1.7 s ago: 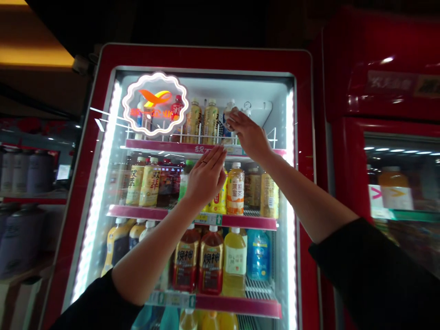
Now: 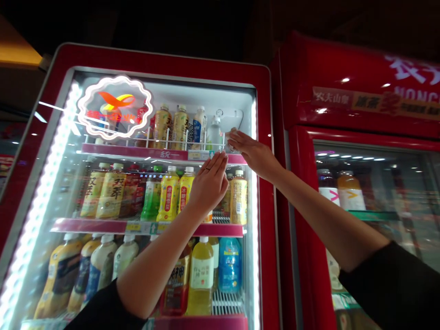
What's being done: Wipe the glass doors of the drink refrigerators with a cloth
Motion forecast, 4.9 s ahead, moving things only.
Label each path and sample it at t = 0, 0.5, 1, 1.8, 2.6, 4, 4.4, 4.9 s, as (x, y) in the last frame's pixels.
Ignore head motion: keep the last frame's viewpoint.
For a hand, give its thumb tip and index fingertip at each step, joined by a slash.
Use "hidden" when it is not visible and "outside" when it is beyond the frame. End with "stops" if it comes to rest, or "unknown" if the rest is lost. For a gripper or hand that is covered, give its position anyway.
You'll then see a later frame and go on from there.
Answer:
small white cloth: (229, 141) (253, 127) (255, 135) (261, 162) (237, 147) (213, 156) (192, 151) (187, 146)
left hand: (222, 174)/(230, 153) (222, 176)/(230, 153) (222, 176)/(231, 154) (220, 176)/(233, 154) (207, 177)/(217, 158) (172, 187)/(187, 166) (151, 187)/(163, 165) (151, 189)/(164, 167)
right hand: (240, 148)/(222, 140) (258, 137)/(243, 128) (260, 145)/(244, 135) (266, 170)/(252, 156) (243, 158)/(229, 141) (222, 169)/(207, 155) (200, 161)/(185, 146) (195, 159)/(179, 138)

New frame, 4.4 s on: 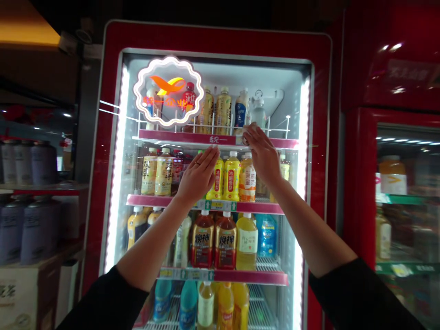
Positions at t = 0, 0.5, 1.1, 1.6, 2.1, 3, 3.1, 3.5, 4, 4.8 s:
small white cloth: (247, 136) (241, 131) (236, 130) (235, 133) (218, 137) (174, 136) (178, 143) (171, 133) (175, 132) (136, 131)
left hand: (209, 170)/(223, 149) (210, 171)/(222, 151) (187, 168)/(199, 148) (189, 169)/(198, 149) (165, 169)/(174, 148) (152, 171)/(152, 150) (152, 172)/(151, 150) (152, 172)/(150, 150) (149, 172)/(159, 151) (135, 179)/(148, 162)
right hand: (254, 145)/(239, 131) (248, 143)/(233, 122) (243, 140)/(229, 124) (242, 143)/(227, 127) (227, 147)/(211, 130) (186, 145)/(167, 130) (189, 153)/(170, 140) (181, 141)/(163, 123) (180, 141)/(169, 125) (146, 142)/(131, 130)

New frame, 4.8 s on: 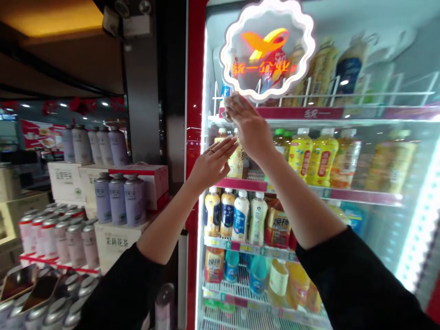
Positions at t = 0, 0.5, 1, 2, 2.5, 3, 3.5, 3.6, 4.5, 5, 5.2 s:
small white cloth: (228, 108) (215, 107) (203, 99) (200, 115) (211, 110) (204, 134) (212, 132) (210, 130) (238, 122) (245, 121) (222, 121)
left hand: (224, 161)/(242, 142) (206, 166)/(217, 147) (196, 163)/(196, 139) (194, 173)/(196, 151) (193, 172)/(195, 150) (192, 164)/(193, 144) (211, 138)/(212, 131) (205, 138)/(209, 132) (234, 142)/(244, 122) (237, 142)/(250, 121) (223, 144)/(229, 121)
right hand: (239, 120)/(221, 107) (225, 117)/(205, 104) (213, 110)/(191, 91) (213, 126)/(189, 109) (222, 122)/(199, 111) (215, 144)/(201, 123) (221, 149)/(217, 133) (233, 157)/(226, 137) (252, 171)/(265, 149) stops

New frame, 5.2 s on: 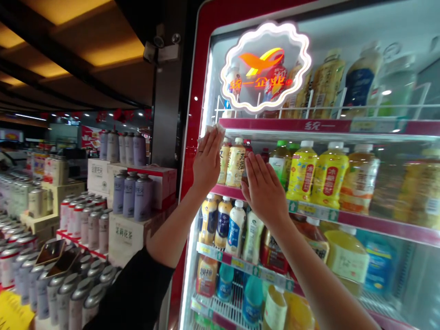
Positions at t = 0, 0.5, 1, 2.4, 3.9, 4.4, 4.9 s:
small white cloth: (216, 130) (218, 142) (233, 126) (276, 124) (342, 132) (348, 128) (373, 130)
left hand: (216, 151)/(222, 130) (217, 162)/(226, 142) (229, 149)/(239, 125) (260, 145)/(291, 122) (321, 160)/(357, 135) (322, 153)/(361, 127) (342, 156)/(391, 129)
right hand: (243, 181)/(251, 158) (268, 181)/(269, 157) (280, 181)/(286, 155) (280, 181)/(285, 155) (342, 189)/(366, 165) (355, 194)/(368, 168) (408, 197)/(437, 171)

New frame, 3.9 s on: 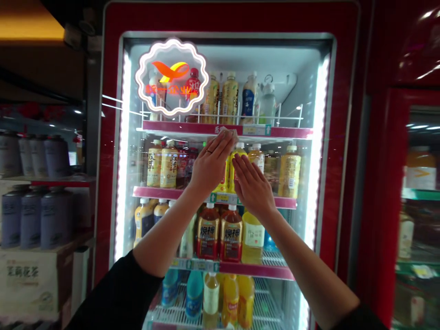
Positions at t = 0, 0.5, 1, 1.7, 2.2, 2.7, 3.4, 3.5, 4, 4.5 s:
small white cloth: (230, 135) (234, 132) (247, 134) (248, 131) (256, 141) (255, 132) (260, 124) (283, 134) (278, 132) (284, 123)
left hand: (222, 157)/(238, 137) (223, 151)/(241, 131) (235, 153)/(256, 133) (239, 152)/(254, 129) (247, 164)/(264, 141) (248, 153)/(260, 133) (255, 145)/(271, 118) (270, 153)/(292, 128) (272, 151)/(287, 127) (275, 145)/(294, 118)
right hand: (237, 179)/(236, 159) (244, 181)/(238, 161) (272, 179)/(271, 160) (272, 180)/(275, 160) (273, 180)/(279, 160) (280, 185)/(284, 165) (289, 184)/(297, 165) (289, 184)/(299, 166) (288, 184)/(293, 164) (313, 186)/(326, 165)

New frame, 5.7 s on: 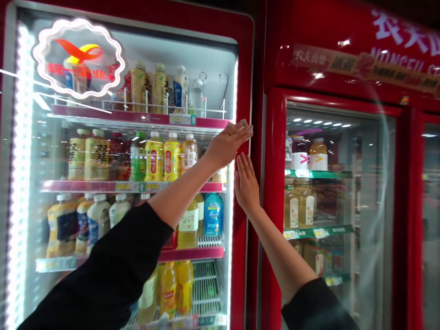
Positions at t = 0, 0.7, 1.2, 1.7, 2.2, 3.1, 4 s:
small white cloth: (246, 129) (242, 152) (245, 160) (244, 160) (246, 163) (218, 135) (202, 162)
left hand: (234, 141)/(252, 133) (222, 159)/(250, 159) (228, 167)/(248, 166) (230, 171)/(249, 166) (230, 175)/(251, 168) (201, 149)/(225, 137) (185, 173)/(207, 165)
right hand: (238, 172)/(240, 154) (237, 183)/(242, 168) (236, 189)/(240, 170) (237, 189)/(238, 170) (237, 192)/(238, 174) (219, 192)/(223, 172) (209, 193)/(215, 173)

